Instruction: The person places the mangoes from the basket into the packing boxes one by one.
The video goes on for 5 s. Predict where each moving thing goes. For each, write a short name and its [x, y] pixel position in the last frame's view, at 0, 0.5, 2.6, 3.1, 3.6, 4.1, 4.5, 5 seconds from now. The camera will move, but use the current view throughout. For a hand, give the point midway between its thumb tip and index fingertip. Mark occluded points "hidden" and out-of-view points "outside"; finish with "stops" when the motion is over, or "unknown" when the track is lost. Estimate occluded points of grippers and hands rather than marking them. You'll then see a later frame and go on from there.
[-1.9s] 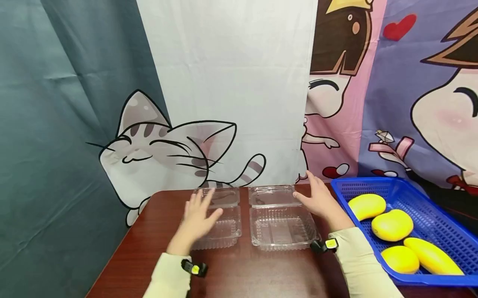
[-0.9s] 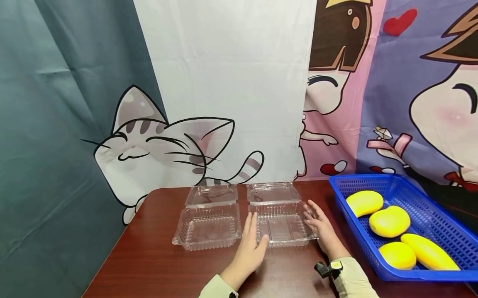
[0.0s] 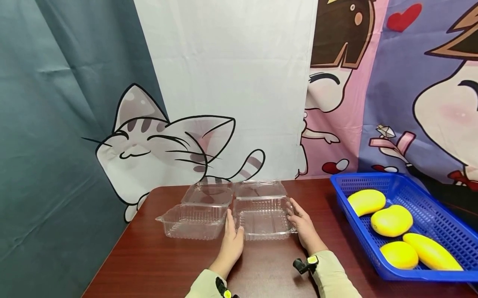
yellow mango: [432, 252] [432, 252] hidden [380, 206] [295, 208] [265, 220] [257, 225] [254, 226]

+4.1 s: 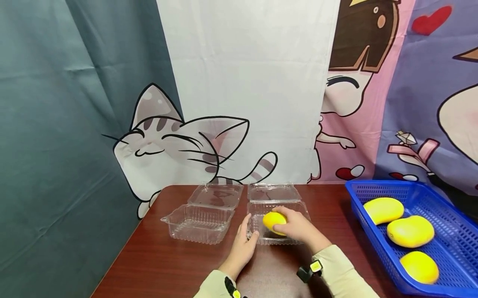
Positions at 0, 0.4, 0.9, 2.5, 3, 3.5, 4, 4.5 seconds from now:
yellow mango: [278, 223] [269, 229] stops
yellow mango: [410, 231] [410, 231] [410, 231] hidden hidden [413, 220] [367, 192] [307, 191]
right hand: [273, 220] [265, 227] [266, 224] unknown

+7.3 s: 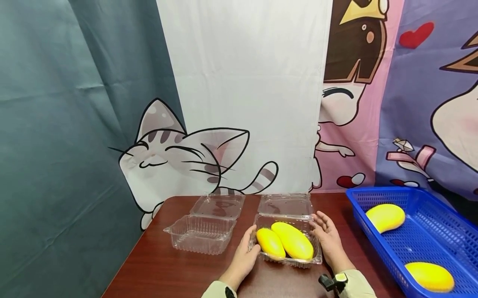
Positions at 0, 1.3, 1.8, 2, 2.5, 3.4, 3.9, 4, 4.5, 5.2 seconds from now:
right hand: [315, 219] [316, 221] [316, 223] [316, 223] [315, 225] [314, 226] [314, 226] [314, 226] [316, 223] [312, 232]

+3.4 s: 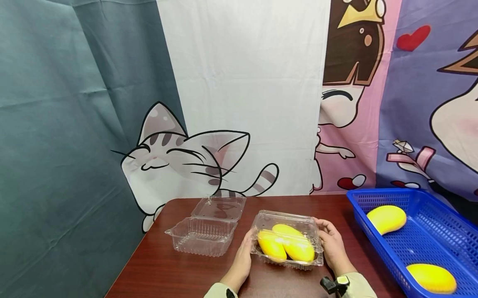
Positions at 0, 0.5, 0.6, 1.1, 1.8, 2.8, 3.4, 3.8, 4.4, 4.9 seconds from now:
clear plastic clamshell box: [287, 239] [287, 239] [287, 239] [286, 239] [282, 234] [277, 224] [277, 221] [279, 221] [291, 217] [291, 218]
left hand: [252, 233] [251, 233] [252, 233] [253, 235] [250, 237] [252, 236] [252, 235] [253, 231] [268, 233] [229, 209]
right hand: [315, 228] [315, 227] [315, 227] [316, 224] [313, 234] [311, 231] [311, 230] [302, 223] [317, 222] [347, 203]

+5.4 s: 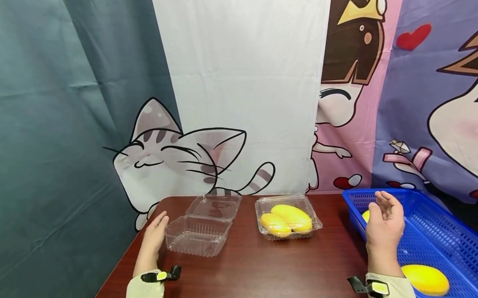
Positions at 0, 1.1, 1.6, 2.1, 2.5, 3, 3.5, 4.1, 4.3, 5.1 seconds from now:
clear plastic clamshell box: [202, 226] [210, 230] [212, 229] [212, 229] [213, 229] stops
yellow mango: [425, 280] [425, 280] [392, 254] [362, 232] [340, 215] [293, 214] [250, 227] [229, 241] [227, 243] [224, 234]
left hand: [164, 216] [176, 233] [179, 233] [185, 228] [186, 232] stops
right hand: [378, 197] [399, 227] unknown

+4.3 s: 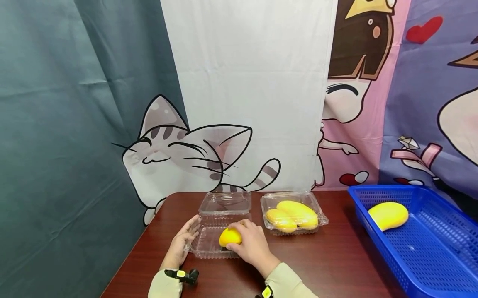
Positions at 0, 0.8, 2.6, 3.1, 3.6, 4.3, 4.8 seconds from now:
yellow mango: [233, 238] [230, 229] stops
yellow mango: [388, 215] [388, 215] [387, 215] [390, 214] [392, 212] [328, 182] [273, 199]
right hand: [227, 240] [229, 231] [376, 205] unknown

